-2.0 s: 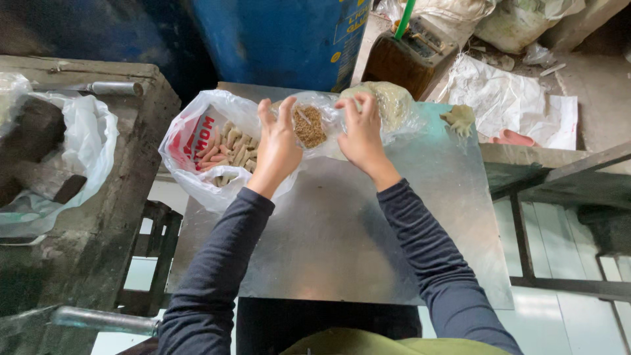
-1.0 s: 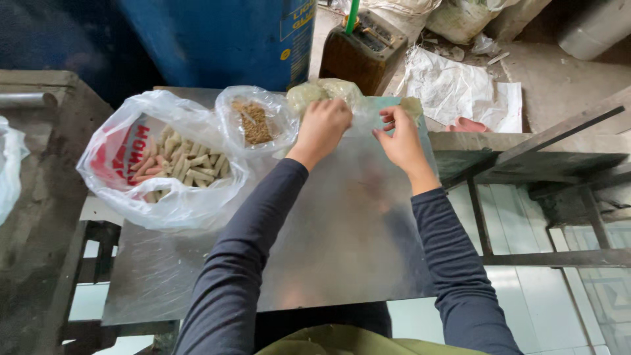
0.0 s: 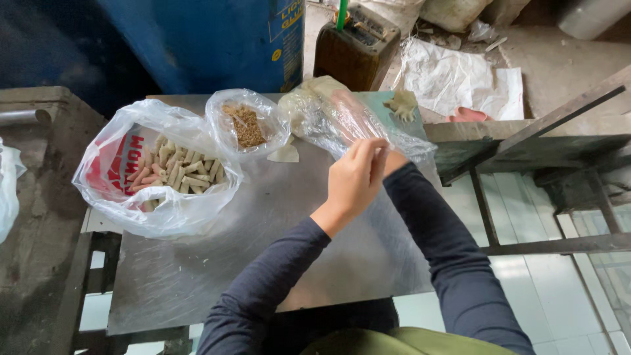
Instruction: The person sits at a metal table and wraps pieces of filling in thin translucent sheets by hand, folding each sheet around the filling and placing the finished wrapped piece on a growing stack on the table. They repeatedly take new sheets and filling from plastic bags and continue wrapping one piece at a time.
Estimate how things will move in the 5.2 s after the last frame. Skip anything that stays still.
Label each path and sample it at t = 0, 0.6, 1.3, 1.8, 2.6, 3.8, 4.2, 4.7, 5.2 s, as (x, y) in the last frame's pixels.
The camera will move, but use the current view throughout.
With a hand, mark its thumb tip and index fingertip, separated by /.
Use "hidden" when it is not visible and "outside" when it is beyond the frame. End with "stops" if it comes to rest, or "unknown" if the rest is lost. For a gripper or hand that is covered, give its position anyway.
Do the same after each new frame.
clear plastic bag of wrapper stacks: (335, 118) (331, 115) (330, 112) (343, 107) (322, 114) (316, 106) (314, 111) stops
stack of pale wrapper sheets: hidden hidden hidden hidden (397, 217) (397, 217) (394, 219) (400, 220) (391, 185)
left hand: (381, 147)/(380, 140) (324, 131)/(321, 127) (320, 127)/(317, 123) (336, 113)/(334, 107) (343, 142)/(365, 128) (304, 138)/(314, 131) (335, 179)/(350, 161) (335, 299)/(346, 275) outside
right hand: (337, 123)/(327, 116) (328, 100)/(328, 95) (319, 89)/(320, 90) (325, 89)/(322, 73) (392, 191)/(397, 169) (368, 151)/(363, 136) (392, 216)/(398, 198) (400, 230)/(402, 210) (399, 178)/(386, 171)

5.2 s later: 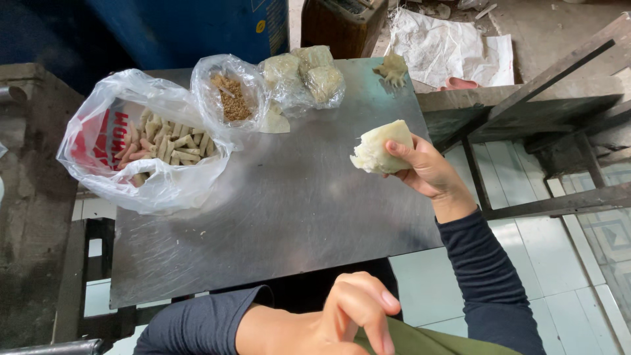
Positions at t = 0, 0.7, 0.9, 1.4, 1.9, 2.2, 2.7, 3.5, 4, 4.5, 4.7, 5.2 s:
stack of pale wrapper sheets: (383, 148) (354, 148) (350, 146) (323, 137) (319, 144) (324, 148) (327, 153) (324, 152) (326, 152) (325, 147) (325, 149) (334, 159)
thin translucent wrapper sheet: hidden hidden hidden hidden hidden (325, 141) (374, 107) (369, 120) stops
left hand: outside (483, 295)/(498, 250) (461, 236)/(480, 203) (292, 130)/(326, 130) (297, 136)/(329, 137) (324, 154)/(328, 139) (321, 156)/(325, 141) (314, 156)/(319, 142) (316, 156)/(321, 143) (304, 146)/(319, 138) (304, 145)/(323, 138) (324, 162)/(331, 145)
right hand: (391, 142)/(378, 138) (357, 150)/(352, 138) (352, 148)/(348, 135) (329, 129)/(329, 111) (331, 152)/(329, 144) (334, 143)/(331, 143) (382, 108)/(381, 100) (377, 137)/(367, 127) (376, 138)/(367, 130) (363, 144)/(363, 126) (342, 167)/(343, 147) (346, 162)/(342, 152)

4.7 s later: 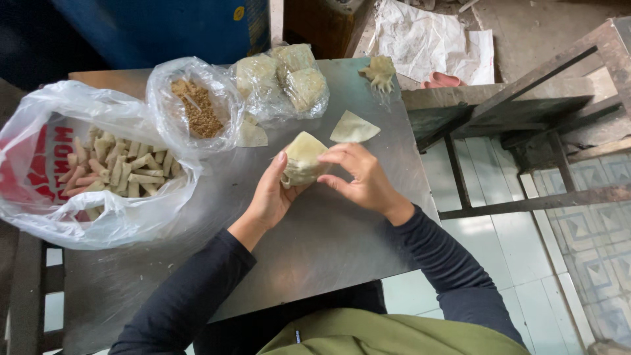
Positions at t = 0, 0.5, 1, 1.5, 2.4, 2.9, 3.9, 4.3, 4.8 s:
stack of pale wrapper sheets: (304, 161) (313, 170) (312, 170) (316, 173) (317, 170) (317, 171) (312, 168) (315, 171) (320, 178)
thin translucent wrapper sheet: hidden (317, 168) (317, 171) (320, 174) (358, 122) (351, 129) stops
thin translucent wrapper sheet: hidden hidden hidden hidden hidden hidden hidden (320, 164) (331, 156)
left hand: (281, 154)/(302, 143) (304, 171)/(311, 150) (300, 162)/(312, 152) (322, 181)/(320, 153) (313, 167)/(315, 151) (312, 167)/(314, 153) (288, 160)/(308, 149) (313, 174)/(314, 149) (313, 179)/(316, 155)
right hand: (323, 179)/(324, 157) (327, 173)/(322, 162) (329, 178)/(327, 170) (332, 170)/(329, 169) (373, 119)/(369, 117) (361, 138)/(352, 132) (336, 168)/(342, 145) (326, 180)/(326, 167) (341, 152)/(334, 150)

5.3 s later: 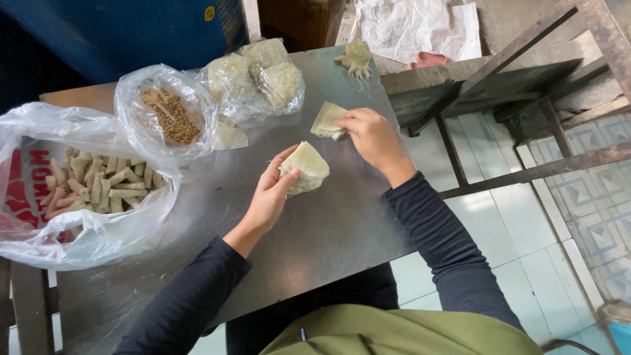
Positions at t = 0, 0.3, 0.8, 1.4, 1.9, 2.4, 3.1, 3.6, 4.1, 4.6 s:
thin translucent wrapper sheet: hidden hidden hidden (304, 165) (376, 97) (336, 125) stops
left hand: (297, 170)/(299, 147) (297, 170)/(299, 147) (296, 169)/(299, 147) (310, 180)/(302, 149) (298, 169)/(296, 146) (299, 171)/(297, 146) (300, 170)/(298, 146) (292, 166)/(297, 145) (305, 177)/(299, 143) (308, 178)/(300, 144)
right hand: (351, 126)/(341, 120) (352, 131)/(338, 127) (348, 133)/(336, 126) (319, 170)/(315, 166) (380, 99)/(380, 95) (354, 133)/(342, 131) (353, 137)/(343, 135) (338, 148)/(335, 131) (318, 172)/(310, 165) (323, 175)/(312, 168)

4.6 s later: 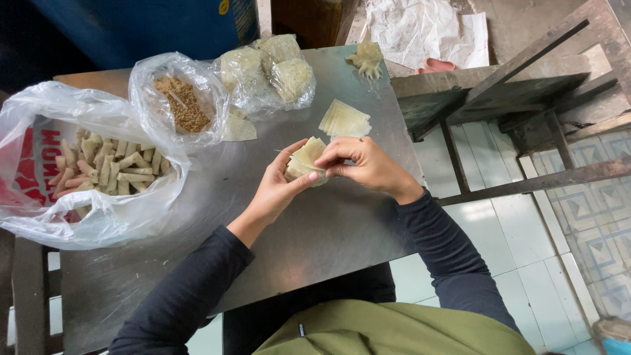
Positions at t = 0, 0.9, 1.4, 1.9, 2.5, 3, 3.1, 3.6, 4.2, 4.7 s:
thin translucent wrapper sheet: (312, 157) (344, 127) (345, 128) (345, 128) (350, 122) (350, 122) hidden hidden hidden hidden
thin translucent wrapper sheet: hidden hidden hidden hidden (310, 158) (317, 153) (343, 127) (347, 130) stops
left hand: (314, 174)/(308, 141) (305, 164)/(305, 143) (306, 164)/(306, 142) (306, 164)/(306, 142) (309, 175)/(305, 142) (308, 168)/(309, 143) (306, 166)/(307, 142) (305, 165)/(306, 143) (299, 165)/(304, 143) (312, 174)/(305, 141)
right hand: (329, 172)/(318, 165) (358, 135)/(352, 131) (355, 142)/(348, 138) (352, 146)/(347, 138) (323, 169)/(316, 160) (335, 151)/(328, 144) (350, 126)/(348, 122) (362, 139)/(355, 136) (348, 156)/(349, 140) (324, 167)/(320, 164)

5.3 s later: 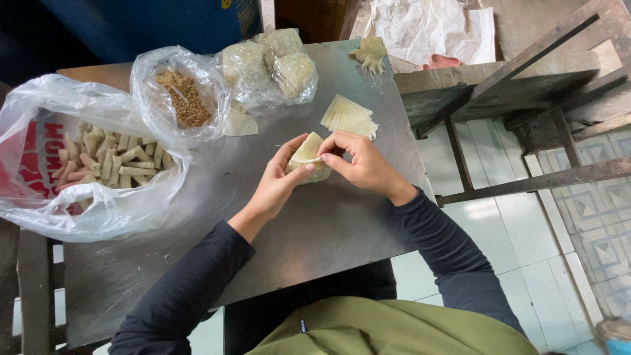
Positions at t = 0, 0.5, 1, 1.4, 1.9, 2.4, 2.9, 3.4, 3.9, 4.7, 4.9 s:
thin translucent wrapper sheet: (310, 153) (310, 154) (312, 152) (335, 124) (351, 129) (351, 132) (354, 128) (354, 128) hidden hidden hidden
thin translucent wrapper sheet: hidden hidden hidden hidden hidden hidden hidden (312, 158) (346, 127) (355, 136) (355, 136)
left hand: (310, 167)/(308, 136) (314, 165)/(309, 137) (308, 166)/(307, 137) (304, 158)/(306, 138) (304, 158)/(305, 138) (303, 158)/(304, 138) (295, 153)/(306, 138) (316, 173)/(310, 139) (312, 163)/(312, 141) stops
right hand: (323, 158)/(322, 156) (320, 160)/(318, 157) (320, 157)/(319, 154) (344, 127)/(345, 123) (366, 137)/(361, 135) (364, 145)/(359, 143) (342, 166)/(345, 144) (327, 166)/(321, 164) (351, 126)/(347, 123) (367, 151)/(358, 141) (367, 152)/(359, 143)

